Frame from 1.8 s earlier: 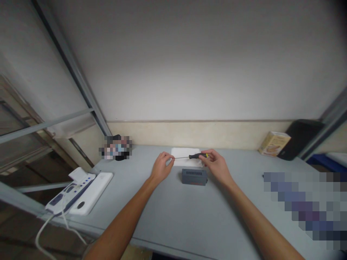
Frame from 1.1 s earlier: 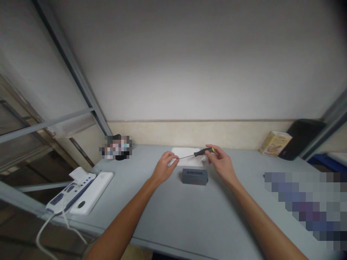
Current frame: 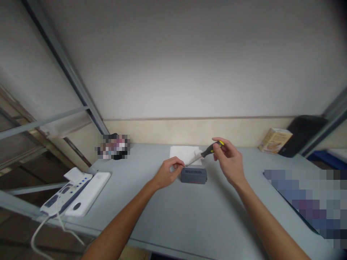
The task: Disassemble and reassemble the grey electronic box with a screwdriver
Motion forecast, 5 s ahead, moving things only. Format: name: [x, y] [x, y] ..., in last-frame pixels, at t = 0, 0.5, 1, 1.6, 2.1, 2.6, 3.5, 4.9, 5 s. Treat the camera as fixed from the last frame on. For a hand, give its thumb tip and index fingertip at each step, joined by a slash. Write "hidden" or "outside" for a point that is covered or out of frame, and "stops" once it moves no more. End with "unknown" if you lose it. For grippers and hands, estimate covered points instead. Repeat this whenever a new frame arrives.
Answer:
black and yellow screwdriver: [206, 152] [201, 155] [188, 153] [201, 154] [215, 153] [216, 152] [216, 155] [199, 177] [199, 177]
left hand: [183, 166]/[185, 169] [184, 168]/[185, 169] [186, 168]/[185, 169] [186, 169]/[185, 169] [185, 169]/[186, 170] [189, 182]/[186, 171] [185, 169]/[185, 171] stops
right hand: [213, 145]/[212, 140] [207, 149]/[206, 142] [194, 147]/[187, 136] [204, 147]/[206, 144] [221, 146]/[221, 152] [222, 145]/[222, 152] [220, 145]/[219, 148] [190, 175]/[191, 178] [190, 175]/[191, 177]

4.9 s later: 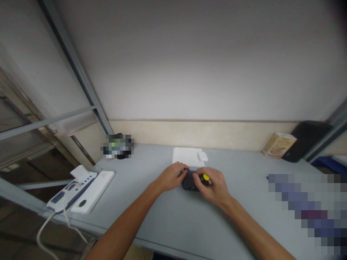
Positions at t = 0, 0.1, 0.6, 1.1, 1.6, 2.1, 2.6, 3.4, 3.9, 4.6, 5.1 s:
black and yellow screwdriver: [203, 178] [204, 178] [205, 177] [204, 176] [210, 170] [212, 165] [217, 165] [219, 176] [216, 178] stops
grey box cover with red lettering: [191, 181] [192, 181] [192, 180] [192, 180] [196, 180] [196, 180] [196, 180] stops
left hand: [187, 172]/[191, 172] [187, 172]/[191, 172] [187, 172]/[191, 172] [187, 171]/[191, 172] [191, 178]/[194, 177] [193, 177]/[193, 175] [185, 164]/[185, 164] [187, 165]/[190, 166] [197, 178]/[202, 177] [197, 181]/[203, 179] [197, 182]/[203, 180]
right hand: [195, 176]/[195, 179] [194, 176]/[196, 178] [196, 172]/[198, 176] [195, 173]/[197, 176] [211, 159]/[212, 165] [216, 154]/[216, 160] [220, 153]/[221, 160] [211, 170]/[215, 178] [208, 174]/[211, 181] stops

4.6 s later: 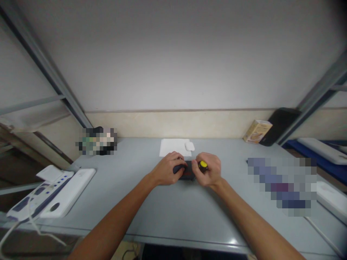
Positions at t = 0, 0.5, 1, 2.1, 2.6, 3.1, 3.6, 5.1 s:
black and yellow screwdriver: [201, 167] [200, 167] [201, 167] [205, 166] [202, 153] [197, 147] [197, 149] [205, 151]
left hand: [183, 171]/[189, 168] [183, 171]/[189, 169] [183, 171]/[190, 168] [193, 180]/[196, 178] [173, 152]/[174, 153] [169, 153]/[171, 152] [167, 151]/[170, 149] [182, 172]/[185, 163]
right hand: [193, 162]/[198, 169] [193, 162]/[198, 169] [193, 161]/[198, 169] [205, 151]/[208, 161] [208, 141]/[206, 147] [202, 142]/[201, 144] [203, 141]/[201, 145] [210, 139]/[209, 146]

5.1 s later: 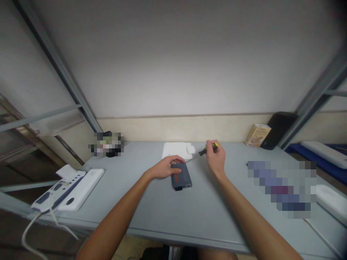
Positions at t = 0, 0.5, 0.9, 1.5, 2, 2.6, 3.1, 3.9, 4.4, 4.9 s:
black and yellow screwdriver: [203, 152] [206, 159] [202, 157] [200, 159] [200, 156] [199, 155] [201, 155] [203, 161] [199, 166] [203, 160]
grey electronic box body with circuit board: [181, 177] [177, 174] [174, 175] [174, 175] [177, 176] [177, 176] [177, 176] [176, 176] [177, 176] [179, 178]
grey box cover with red lettering: [181, 176] [177, 173] [175, 174] [174, 175] [177, 175] [177, 175] [177, 175] [177, 175] [178, 176] [180, 177]
left hand: [182, 172]/[185, 164] [178, 164]/[187, 165] [183, 167]/[186, 164] [181, 163]/[186, 164] [184, 160]/[185, 161] [173, 152]/[173, 153] [172, 155]/[174, 154] [182, 162]/[183, 162] [186, 169]/[189, 168] [188, 165]/[191, 167]
right hand: [208, 141]/[207, 148] [210, 146]/[208, 153] [206, 148]/[204, 154] [204, 151]/[203, 155] [206, 148]/[204, 153] [205, 148]/[203, 152] [206, 148]/[204, 153] [207, 148]/[206, 155] [199, 154]/[199, 161] [207, 148]/[206, 155]

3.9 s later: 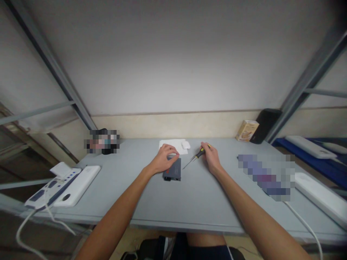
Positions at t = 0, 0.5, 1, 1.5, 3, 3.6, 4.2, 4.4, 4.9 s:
black and yellow screwdriver: [198, 155] [194, 159] [198, 154] [198, 150] [200, 150] [197, 142] [192, 149] [192, 150] [188, 152]
grey electronic box body with circuit board: [172, 170] [173, 170] [175, 171] [177, 172] [176, 170] [181, 165] stops
grey box cover with red lettering: [173, 169] [174, 169] [176, 171] [177, 170] [176, 169] [182, 165] [185, 163] stops
left hand: [178, 156]/[179, 156] [182, 163]/[184, 162] [184, 159]/[186, 161] [181, 156]/[182, 157] [174, 162]/[177, 155] [183, 165]/[178, 157] [183, 173]/[179, 159] [183, 172]/[179, 159] [184, 176]/[182, 157]
right hand: [202, 142]/[201, 150] [194, 148]/[194, 155] [202, 143]/[200, 149] [204, 141]/[202, 146] [206, 141]/[203, 146] [201, 142]/[199, 140] [196, 146]/[194, 147] [196, 147]/[194, 148] [188, 155]/[187, 150]

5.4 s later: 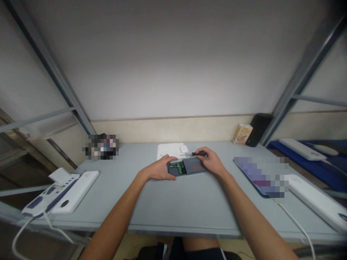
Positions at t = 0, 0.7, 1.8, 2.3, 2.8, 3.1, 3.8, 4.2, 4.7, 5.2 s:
black and yellow screwdriver: [196, 154] [193, 149] [193, 157] [191, 158] [191, 158] [189, 157] [185, 154] stops
left hand: [176, 181]/[179, 160] [177, 180]/[179, 164] [182, 177]/[184, 164] stops
right hand: [198, 156]/[196, 153] [194, 149]/[194, 148] [192, 150]/[193, 153] [191, 152]/[192, 155] [191, 152]/[192, 154] [188, 151]/[186, 148] [185, 147]/[181, 147] [186, 147]/[184, 148] stops

